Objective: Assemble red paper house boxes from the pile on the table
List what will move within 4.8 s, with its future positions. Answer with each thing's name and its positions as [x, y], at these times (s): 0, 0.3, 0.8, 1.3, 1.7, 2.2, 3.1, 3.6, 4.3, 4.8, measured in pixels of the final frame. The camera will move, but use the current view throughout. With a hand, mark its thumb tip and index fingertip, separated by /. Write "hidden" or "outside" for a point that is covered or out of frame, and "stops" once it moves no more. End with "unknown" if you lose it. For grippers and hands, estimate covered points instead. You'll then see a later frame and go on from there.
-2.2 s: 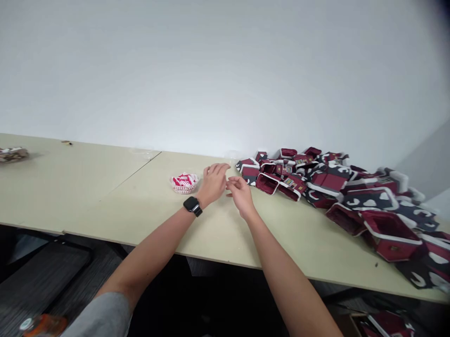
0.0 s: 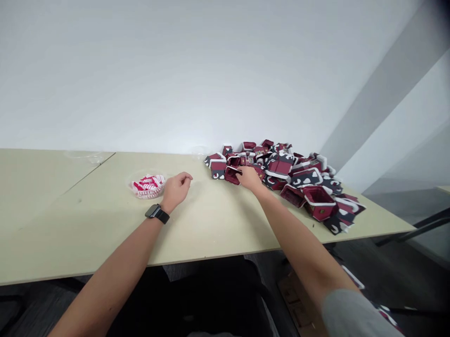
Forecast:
red paper house box with dark snowy roof: [234, 174] [232, 176] [234, 171] [199, 170] [198, 175] [205, 179] [205, 178] [202, 180] stops
small red and white sign sticker: hidden hidden hidden hidden hidden hidden [186, 175] [198, 178] stops
left hand: [187, 180]/[192, 181] [188, 180]/[193, 182] [193, 180]/[195, 181] [199, 175]/[193, 167] [199, 179]/[191, 168] [172, 171]/[171, 164] [190, 176]/[189, 174] [194, 179]/[197, 180] stops
right hand: [238, 174]/[235, 170] [238, 175]/[234, 173] [240, 168]/[238, 166] [204, 173]/[204, 172] [216, 167]/[212, 163] [206, 178]/[211, 168] [206, 176]/[211, 169] [202, 176]/[207, 172] stops

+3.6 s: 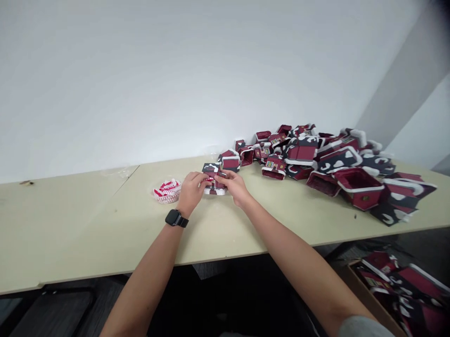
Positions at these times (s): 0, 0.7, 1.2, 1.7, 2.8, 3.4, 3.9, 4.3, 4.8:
left hand: [206, 179]/[209, 180] [204, 178]/[210, 178] [204, 178]/[210, 178] [203, 178]/[208, 177] [204, 180]/[209, 181] [210, 181]/[209, 175] [214, 185]/[210, 173] stops

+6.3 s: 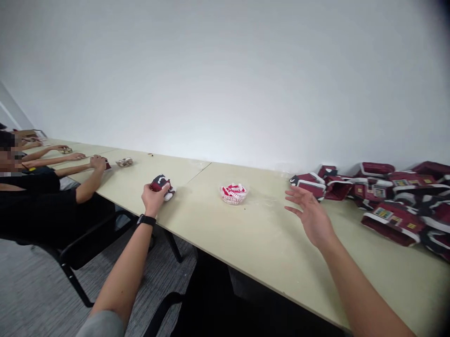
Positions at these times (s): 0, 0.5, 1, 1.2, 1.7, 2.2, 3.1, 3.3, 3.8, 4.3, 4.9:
red paper house box with dark snowy roof: [162, 187] [158, 189] [160, 189] [161, 189] [151, 182] [142, 174] hidden hidden hidden hidden hidden
red paper house box with dark snowy roof: [411, 183] [411, 183] [411, 183] [411, 183] [411, 183] [411, 183] [411, 183] [411, 183] outside outside [441, 182]
left hand: [169, 185]/[156, 186] [167, 188]/[156, 188] [166, 193]/[156, 189] [166, 193]/[155, 188] [155, 188]/[146, 187] unknown
right hand: [304, 191]/[292, 188] [299, 192]/[289, 191] [296, 194]/[287, 192] [295, 194]/[287, 192] [294, 195]/[285, 194] [292, 195]/[283, 195] [306, 190]/[305, 199] [300, 193]/[302, 190] [432, 187]/outside [436, 203]/outside [403, 178]/outside

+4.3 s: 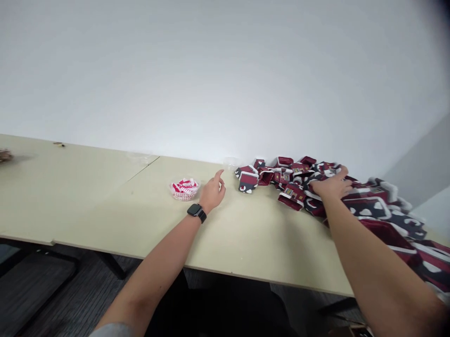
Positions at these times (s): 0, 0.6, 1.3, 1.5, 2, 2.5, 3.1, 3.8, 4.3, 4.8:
red paper house box with dark snowy roof: [324, 179] [313, 171] [242, 190] [242, 190] [237, 187] [236, 187] [240, 187] stops
small red and white sign sticker: hidden hidden hidden hidden hidden hidden hidden hidden [217, 176] [222, 184]
left hand: [221, 186]/[223, 170] [221, 186]/[222, 172] [236, 203]/[235, 179] [234, 200]/[235, 190] [219, 191]/[223, 190] [220, 189]/[222, 189] [209, 179]/[211, 175] [182, 181]/[186, 183] [214, 174]/[214, 178] [221, 180]/[220, 184]
right hand: [309, 183]/[341, 168] [297, 169]/[326, 146] [239, 186]/[257, 167] [242, 186]/[257, 166] [241, 180]/[247, 175] [235, 186]/[246, 178] [236, 186]/[249, 180] stops

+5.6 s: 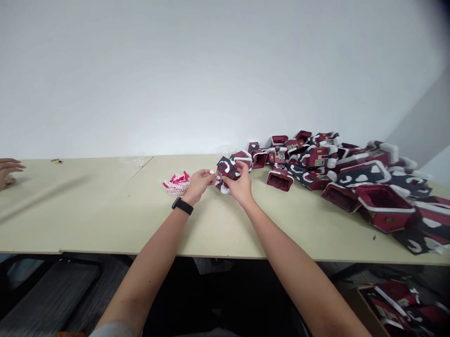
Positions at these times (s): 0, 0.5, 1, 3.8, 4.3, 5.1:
red paper house box with dark snowy roof: [226, 174] [224, 175] [223, 176] [76, 187] [77, 191] hidden
red paper house box with dark snowy roof: [280, 180] [280, 180] [280, 180] [275, 178] [275, 179] [222, 173]
left hand: [220, 174]/[213, 174] [221, 177]/[217, 177] [221, 176]/[216, 178] [107, 175]/[95, 174] [197, 154]/[191, 170] [218, 172]/[221, 172]
right hand: [222, 177]/[235, 163] [221, 178]/[233, 163] [220, 180]/[230, 163] [269, 179]/[269, 171] [278, 173]/[275, 172] [229, 171]/[234, 164]

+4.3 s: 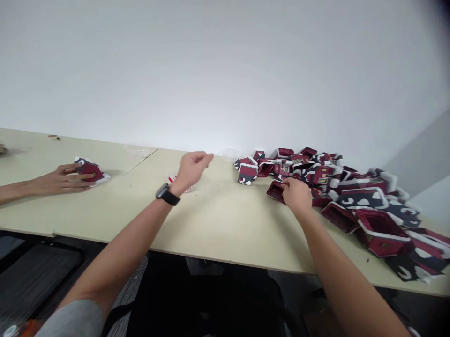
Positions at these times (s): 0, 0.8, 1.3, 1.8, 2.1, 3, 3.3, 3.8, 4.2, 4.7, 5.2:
red paper house box with dark snowy roof: [278, 190] [232, 176] [237, 184] [236, 185] [236, 184] [238, 186] [236, 186] [236, 187] [238, 185] stops
small red and white sign sticker: hidden hidden hidden [197, 171] [204, 173] [232, 181] [233, 180] stops
left hand: [213, 154]/[204, 169] [229, 175]/[230, 175] [194, 168]/[190, 168] [198, 174]/[196, 172] [204, 174]/[204, 173] [228, 181]/[233, 180] [229, 180]/[234, 180] [231, 181]/[237, 183] [232, 180]/[237, 181] [236, 178]/[234, 172] [238, 182]/[236, 175]
right hand: [283, 185]/[280, 183] [240, 175]/[244, 169] [236, 182]/[240, 179] [236, 182]/[239, 179] [235, 182]/[239, 180] [239, 178]/[235, 183] [239, 178]/[234, 184] [238, 180]/[235, 185] [238, 181]/[240, 179] stops

